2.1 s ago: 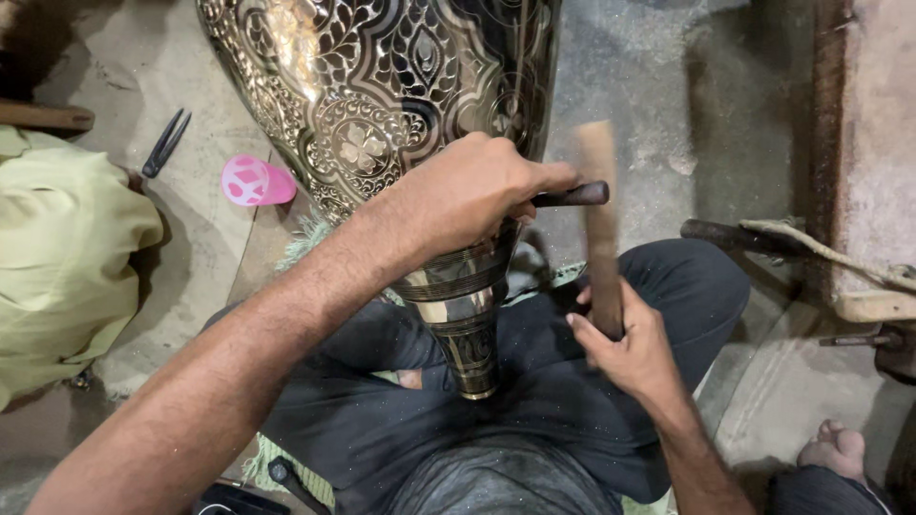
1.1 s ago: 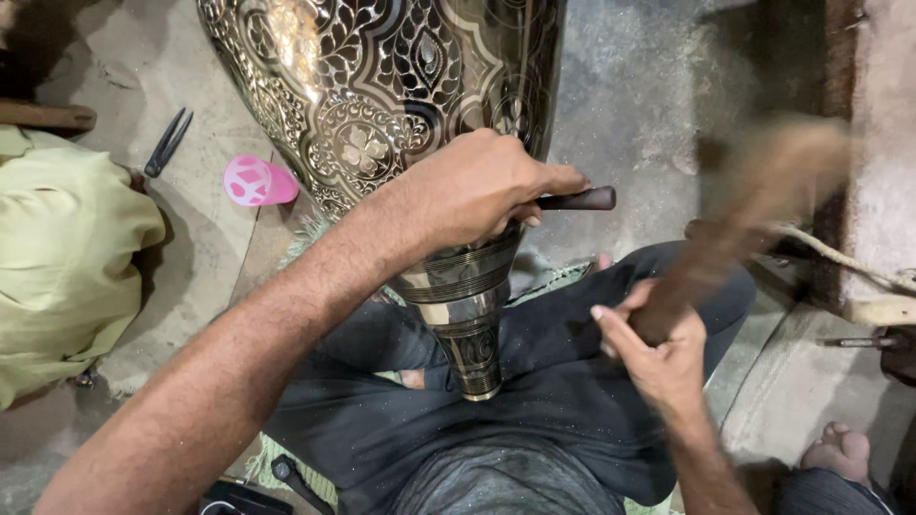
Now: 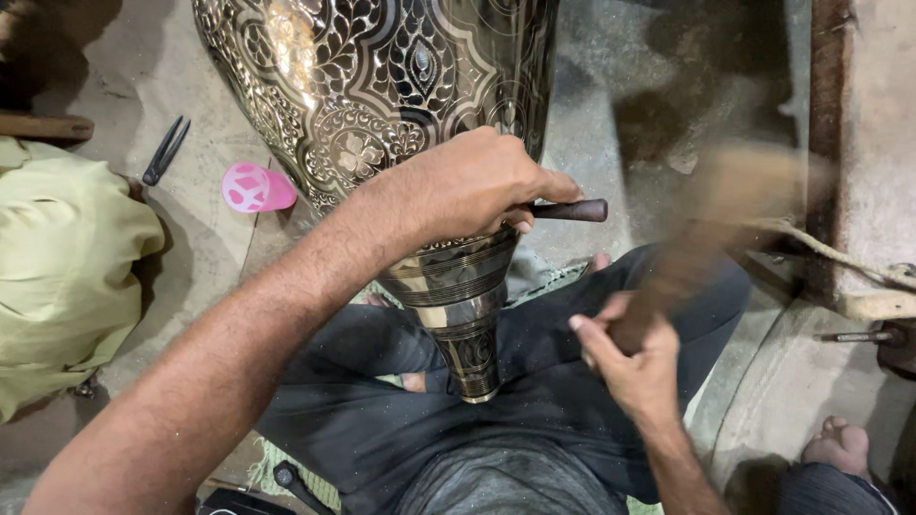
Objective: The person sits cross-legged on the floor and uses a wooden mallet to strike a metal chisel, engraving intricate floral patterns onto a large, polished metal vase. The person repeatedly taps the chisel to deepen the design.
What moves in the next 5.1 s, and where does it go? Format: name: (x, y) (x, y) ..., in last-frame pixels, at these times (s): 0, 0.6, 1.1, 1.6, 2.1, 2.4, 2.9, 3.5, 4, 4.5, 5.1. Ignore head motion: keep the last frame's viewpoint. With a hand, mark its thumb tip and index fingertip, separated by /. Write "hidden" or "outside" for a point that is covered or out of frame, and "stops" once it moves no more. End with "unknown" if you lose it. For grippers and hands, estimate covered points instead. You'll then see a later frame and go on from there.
wooden mallet stick: (698, 243) (620, 257) (684, 240) (715, 265) (687, 248) (630, 255) (692, 276) (611, 273) (716, 218) (608, 120) (582, 141)
dark metal chisel: (554, 210) (553, 207) (552, 203) (547, 205) (550, 209) (549, 214) (546, 220) (538, 222) (444, 163) (445, 188) (480, 200)
left hand: (538, 227)/(586, 189) (530, 228)/(576, 192) (532, 216)/(575, 183) (527, 212)/(574, 184) (505, 215)/(573, 184) (515, 214)/(574, 191) (527, 234)/(579, 197) (524, 234)/(575, 197) (457, 170)/(442, 138) (479, 184)/(446, 154) (488, 188)/(471, 176)
right hand: (579, 322)/(604, 311) (566, 335)/(588, 324) (583, 322)/(602, 302) (583, 333)/(604, 331) (589, 326)/(612, 328) (586, 331)/(609, 330) (574, 332)/(596, 336) (562, 342)/(587, 332) (645, 324)/(674, 281) (647, 210)/(675, 164) (690, 175)/(687, 135)

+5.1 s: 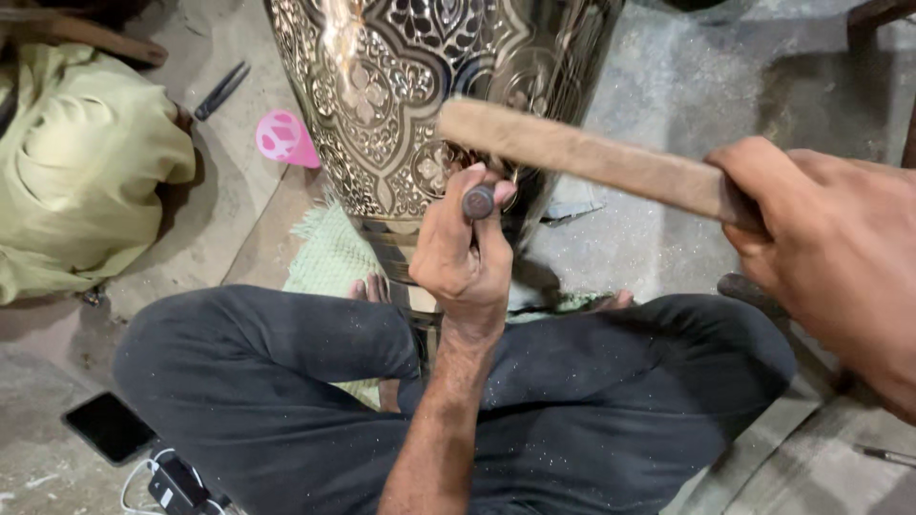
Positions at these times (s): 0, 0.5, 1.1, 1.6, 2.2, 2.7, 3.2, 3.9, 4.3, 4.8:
wooden mallet stick: (608, 162) (527, 257) (559, 222) (545, 238) (495, 229) (592, 155) (639, 136) (622, 165) (647, 159) (625, 161)
dark metal chisel: (477, 203) (463, 206) (471, 188) (469, 196) (451, 192) (497, 182) (539, 169) (538, 180) (544, 181) (534, 174)
left hand: (490, 192)/(469, 174) (491, 211)/(469, 174) (496, 191)/(479, 178) (507, 217)/(492, 194) (483, 224)/(442, 176) (493, 198)/(505, 160) (504, 178)/(544, 140) (516, 195)/(546, 155) (507, 198)/(555, 153) (501, 179)/(537, 143)
right hand: (727, 227)/(732, 179) (709, 265)/(703, 208) (695, 234)/(691, 189) (702, 212)/(699, 184) (679, 222)/(680, 195) (670, 228)/(697, 183) (666, 229)/(702, 194) (679, 238)/(702, 213) (679, 225)/(701, 185) (699, 241)/(712, 209)

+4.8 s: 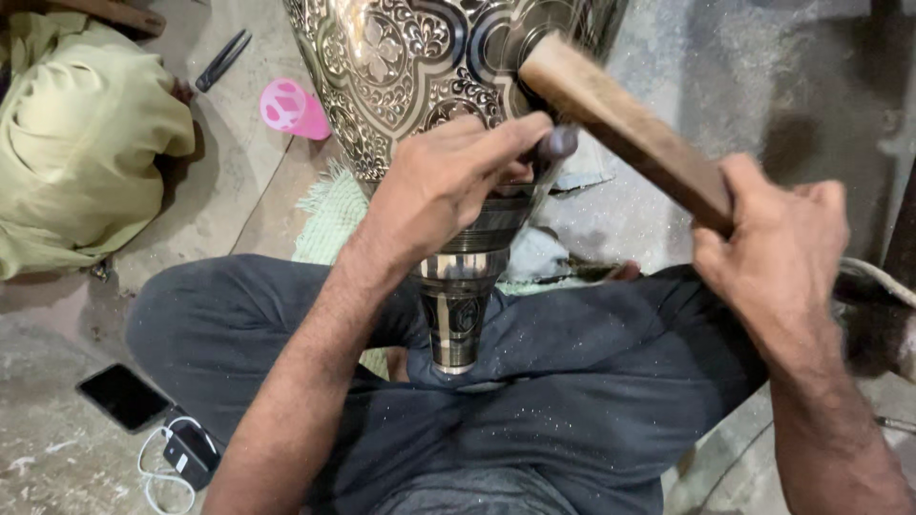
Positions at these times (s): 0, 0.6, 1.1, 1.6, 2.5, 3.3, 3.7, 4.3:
wooden mallet stick: (633, 134) (625, 119) (598, 176) (576, 177) (601, 170) (604, 119) (607, 102) (613, 200)
dark metal chisel: (541, 147) (526, 163) hidden hidden hidden (492, 155) (392, 124) (576, 157)
left hand: (506, 154)/(544, 115) (504, 172)/(520, 128) (490, 187)/(501, 167) (476, 190)/(496, 141) (481, 186)/(499, 155) (494, 168)/(486, 140) (445, 113)/(432, 91) (553, 167)/(598, 132)
right hand: (708, 216)/(721, 182) (682, 218)/(712, 188) (668, 228)/(696, 200) (685, 230)/(707, 207) (721, 188)/(726, 170) (704, 179)/(717, 153) (677, 202)/(713, 165) (595, 291)/(623, 260)

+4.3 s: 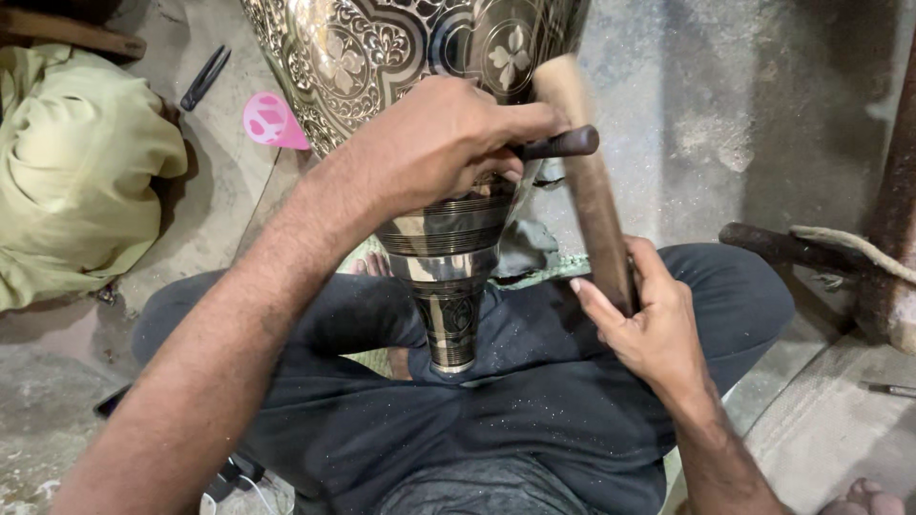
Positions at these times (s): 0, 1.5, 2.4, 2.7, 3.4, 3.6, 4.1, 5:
wooden mallet stick: (593, 189) (756, 143) (672, 156) (748, 164) (611, 134) (778, 122) (601, 139) (760, 112)
left hand: (522, 159)/(562, 120) (518, 166)/(545, 123) (513, 169)/(554, 126) (518, 172)/(547, 132) (506, 159)/(541, 112) stops
right hand: (580, 282)/(607, 248) (619, 261)/(652, 247) (632, 256)/(657, 238) (620, 267)/(641, 238) (617, 250)/(642, 209) (637, 223)/(667, 210) (643, 245)/(673, 216) (648, 228)/(681, 210)

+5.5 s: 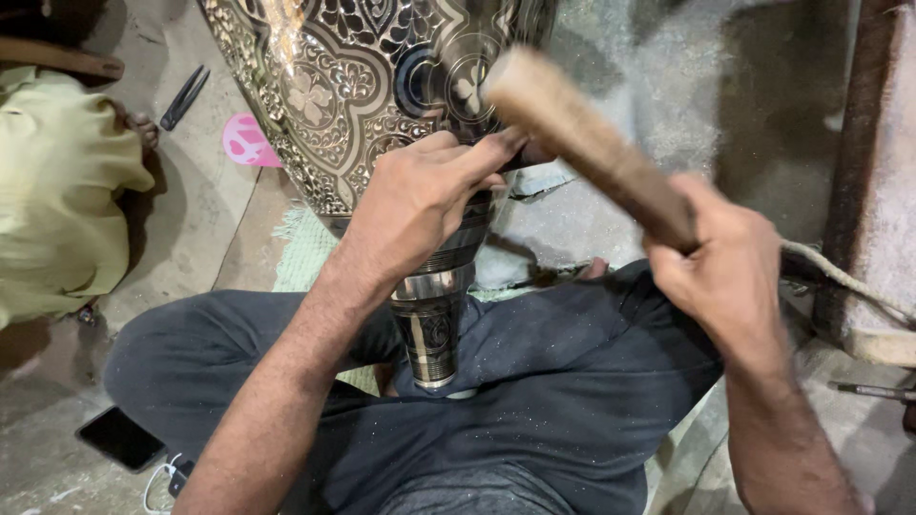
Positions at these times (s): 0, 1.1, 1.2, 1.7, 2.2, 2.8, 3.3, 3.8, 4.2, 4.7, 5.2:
wooden mallet stick: (598, 150) (587, 137) (631, 99) (605, 124) (717, 146) (725, 169) (579, 220) (814, 145) (840, 117) (696, 139) (639, 66)
dark metal chisel: (518, 154) (519, 141) (518, 136) (514, 151) (531, 155) (521, 162) (182, 216) (136, 369) (202, 383) (87, 286) outside
left hand: (491, 173)/(518, 129) (495, 163)/(517, 114) (492, 163)/(517, 110) (509, 174)/(522, 124) (511, 172)/(535, 133) (508, 175)/(526, 140) (234, 232)/(190, 201) (178, 374)/(149, 350) (227, 378)/(202, 359) (132, 284)/(107, 263) outside
right hand: (644, 223)/(654, 195) (642, 224)/(648, 179) (639, 200)/(658, 167) (630, 234)/(650, 202) (601, 273)/(626, 253) (602, 279)/(629, 268) (574, 308)/(591, 276) (671, 206)/(723, 162) (697, 141)/(748, 124) (631, 229)/(654, 201) (646, 170)/(691, 143)

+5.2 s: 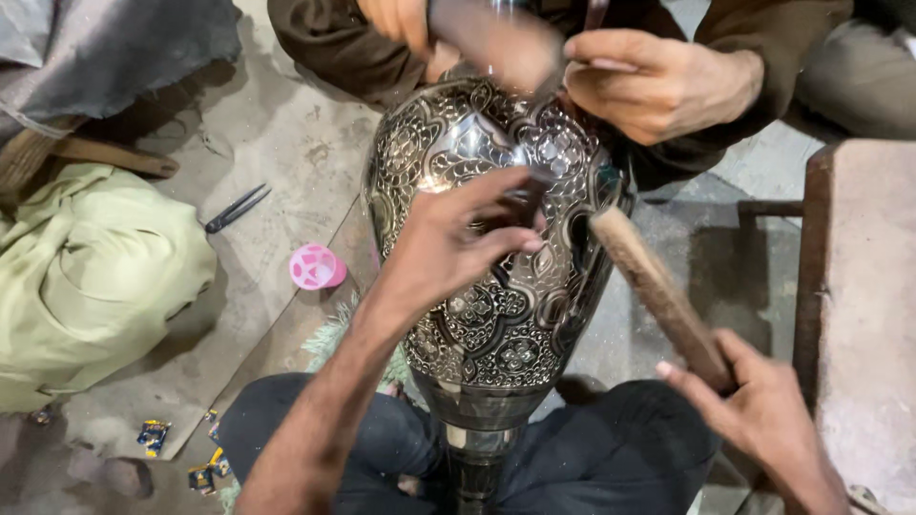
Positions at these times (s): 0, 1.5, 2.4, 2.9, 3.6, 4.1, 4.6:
wooden mallet stick: (664, 300) (683, 189) (716, 167) (678, 203) (813, 257) (700, 237) (798, 239)
dark metal chisel: (524, 203) (570, 226) (566, 225) (593, 237) (600, 245) stops
left hand: (535, 244)/(539, 177) (545, 242)/(571, 209) (543, 238)/(570, 202) (567, 240)/(615, 218) (563, 238)/(611, 221) (572, 243)/(619, 229) (563, 233)/(619, 214)
right hand: (668, 368)/(692, 355) (739, 272)/(739, 257) (732, 242)/(741, 219) (690, 322)/(727, 271) (675, 335)/(703, 329) (680, 320)/(709, 304) (695, 318)/(721, 310)

